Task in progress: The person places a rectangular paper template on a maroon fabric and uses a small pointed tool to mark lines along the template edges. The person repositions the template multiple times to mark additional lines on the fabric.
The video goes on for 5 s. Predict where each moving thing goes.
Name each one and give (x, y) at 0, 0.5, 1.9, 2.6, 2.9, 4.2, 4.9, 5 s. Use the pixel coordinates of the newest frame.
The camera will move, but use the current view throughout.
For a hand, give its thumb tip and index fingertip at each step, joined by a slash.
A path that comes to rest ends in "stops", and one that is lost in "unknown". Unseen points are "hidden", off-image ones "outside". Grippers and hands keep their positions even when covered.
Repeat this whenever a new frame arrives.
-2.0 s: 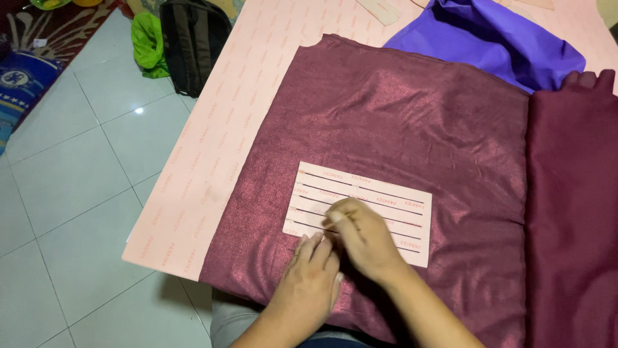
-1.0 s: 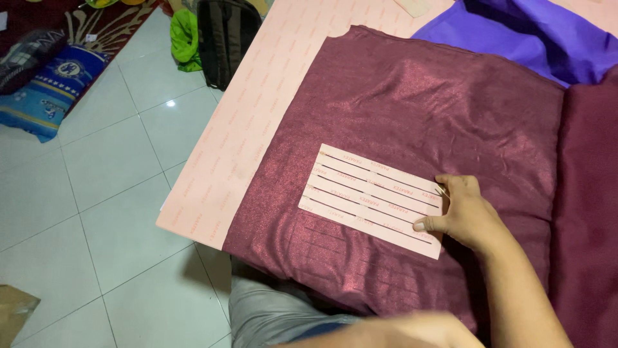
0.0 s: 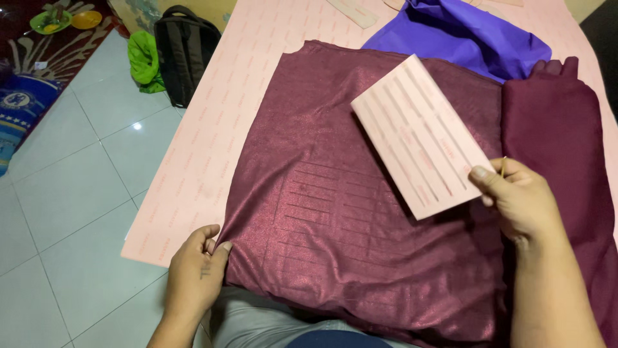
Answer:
pink slotted paper template: (421, 137) (442, 204) (442, 204) (442, 204) (442, 204) (508, 193) (552, 212) (550, 215)
maroon fabric roll: (415, 189) (412, 197) (424, 203) (424, 184) (424, 184) (425, 216) (409, 224) (408, 222)
purple tote bag: (461, 35) (461, 35) (461, 35) (494, 53) outside (523, 12) stops
small thin pointed tool: (503, 166) hidden (492, 188) hidden hidden (579, 250) (575, 307) (571, 310)
left hand: (228, 245)/(217, 229) (230, 223)/(217, 217) (283, 190)/(266, 163) (287, 238)/(273, 209) (290, 242)/(275, 213) (393, 209)/(390, 182) (381, 146)/(376, 121) (378, 147)/(373, 120)
right hand: (474, 170)/(471, 173) (569, 217)/outside (472, 193)/(485, 176) outside outside (548, 239)/(540, 234) (589, 285)/(576, 264) (587, 288)/(572, 266)

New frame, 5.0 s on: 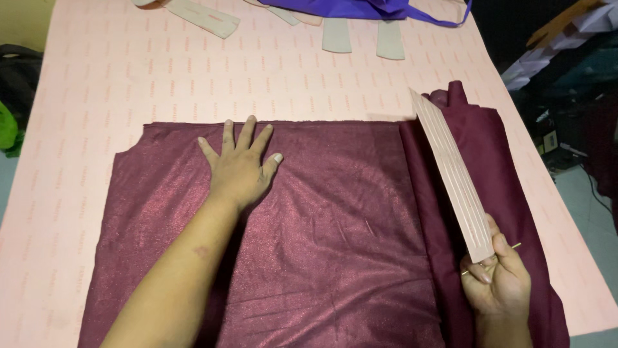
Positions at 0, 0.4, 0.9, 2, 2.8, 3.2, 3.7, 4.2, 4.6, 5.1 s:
pink slotted paper template: (454, 178) (445, 182) (431, 176) (328, 189) (293, 215) (276, 228) (271, 229) (272, 228) (271, 231) (259, 240)
maroon fabric roll: (323, 232) (332, 233) (333, 236) (344, 229) stops
small thin pointed tool: (492, 259) (504, 254) (489, 246) hidden hidden (373, 191) (384, 223) (382, 223) (371, 239) (356, 261)
left hand: (279, 155)/(268, 126) (355, 327)/(358, 281) (262, 236)/(256, 204) (251, 292)/(248, 282) (196, 263)/(207, 249) (194, 271)/(198, 254) (182, 277)/(189, 256) (182, 275)/(192, 254) (178, 276)/(189, 258) (164, 285)/(175, 266)
right hand: (501, 235)/(485, 217) (504, 233)/(479, 209) (491, 223)/(472, 204) (403, 189)/(401, 184) (347, 178)/(343, 173) (358, 193)/(359, 184) (367, 226)/(351, 225) (366, 227)/(350, 224) (365, 241)/(361, 227) (345, 268)/(339, 244)

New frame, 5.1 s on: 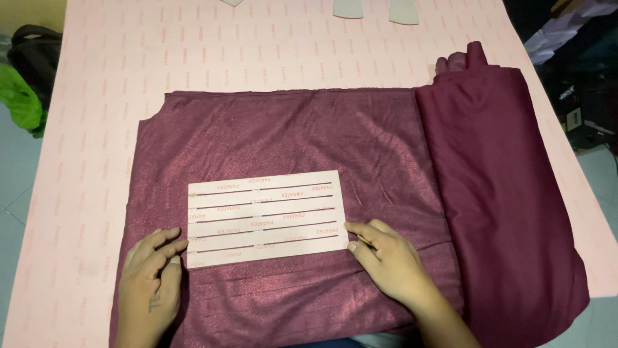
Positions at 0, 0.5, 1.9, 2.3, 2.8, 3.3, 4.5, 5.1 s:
pink slotted paper template: (266, 218) (254, 227) (271, 214) (283, 206) (281, 206) (275, 213) (271, 199) (271, 199)
small thin pointed tool: (363, 239) (378, 206) (370, 219) (380, 206) (378, 206) (371, 213) (377, 205) (324, 191)
left hand: (174, 259)/(184, 242) (160, 266)/(171, 251) (176, 256)/(189, 237) (193, 247)/(204, 228) (208, 244)/(208, 230) (199, 251)/(199, 233) (274, 227)/(277, 211) (336, 223)/(337, 189)
right hand: (351, 245)/(345, 223) (372, 212)/(373, 190) (355, 233)/(353, 208) (361, 238)/(362, 196) (363, 238)/(360, 194) (354, 245)/(353, 205) (366, 232)/(363, 194) (327, 172)/(319, 178)

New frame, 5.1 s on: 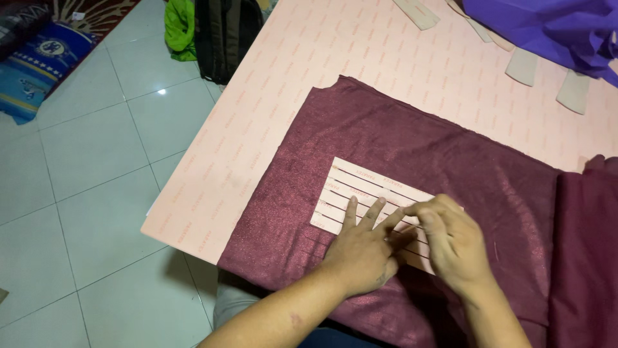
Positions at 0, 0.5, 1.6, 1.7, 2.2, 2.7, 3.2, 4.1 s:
small thin pointed tool: (410, 227) (326, 206) (351, 167) (336, 190) (354, 154) (353, 155) (356, 148) (420, 184)
left hand: (399, 261)/(414, 230) (410, 253)/(417, 214) (410, 254)/(412, 234) (411, 256)/(414, 233) (405, 264)/(409, 237) (395, 269)/(390, 255) (396, 267)/(390, 252) (405, 267)/(414, 238)
right hand: (425, 212)/(409, 213) (333, 206)/(331, 207) (341, 170)/(349, 168) (335, 181)/(341, 181) (348, 152)/(352, 151) (345, 152)/(352, 153) (353, 145)/(357, 147) (425, 178)/(424, 180)

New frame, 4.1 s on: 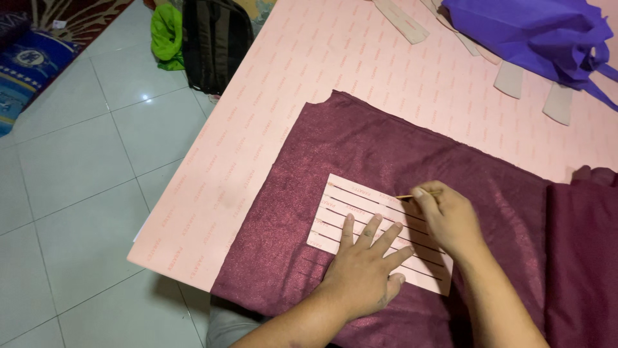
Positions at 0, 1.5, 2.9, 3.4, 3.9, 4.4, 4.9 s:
small thin pointed tool: (413, 195) (327, 171) (443, 230) (443, 281) (448, 222) (444, 303) (437, 302)
left hand: (401, 281)/(409, 250) (379, 263)/(382, 242) (368, 259)/(421, 238) (370, 258)/(417, 241) (370, 256)/(418, 241) (372, 264)/(418, 240) (380, 279)/(417, 238)
right hand: (418, 190)/(417, 192) (330, 165)/(333, 170) (451, 228)/(446, 228) (443, 283)/(440, 278) (454, 216)/(452, 218) (443, 306)/(440, 302) (430, 301)/(426, 297)

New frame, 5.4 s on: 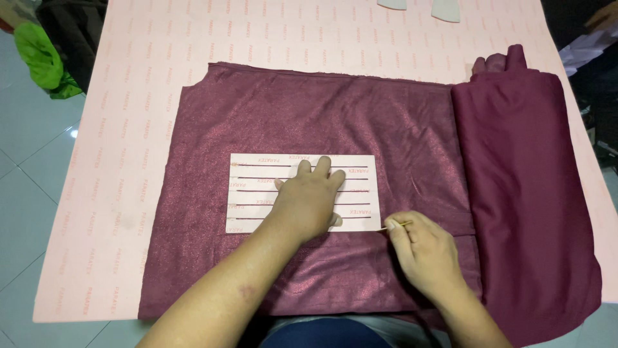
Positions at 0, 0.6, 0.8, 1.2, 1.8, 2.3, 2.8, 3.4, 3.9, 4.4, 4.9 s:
small thin pointed tool: (394, 225) (350, 205) (316, 207) (349, 213) (399, 196) (318, 202) (318, 200) (397, 182) (315, 178) (314, 181) (396, 170)
left hand: (336, 224)/(341, 178) (303, 216)/(316, 189) (303, 216)/(313, 175) (308, 218)/(317, 178) (307, 218)/(316, 180) (310, 217)/(315, 180) (309, 217)/(316, 179) (312, 217)/(323, 197) (313, 225)/(321, 200) (315, 227)/(321, 208) (317, 226)/(331, 192)
right hand: (392, 223)/(392, 223) (347, 207)/(350, 206) (321, 208)/(320, 207) (349, 209)/(353, 207) (405, 193)/(400, 194) (323, 204)/(323, 201) (322, 202)/(324, 199) (399, 175)/(396, 178) (319, 176)/(318, 176) (316, 179)/(316, 179) (400, 163)/(396, 166)

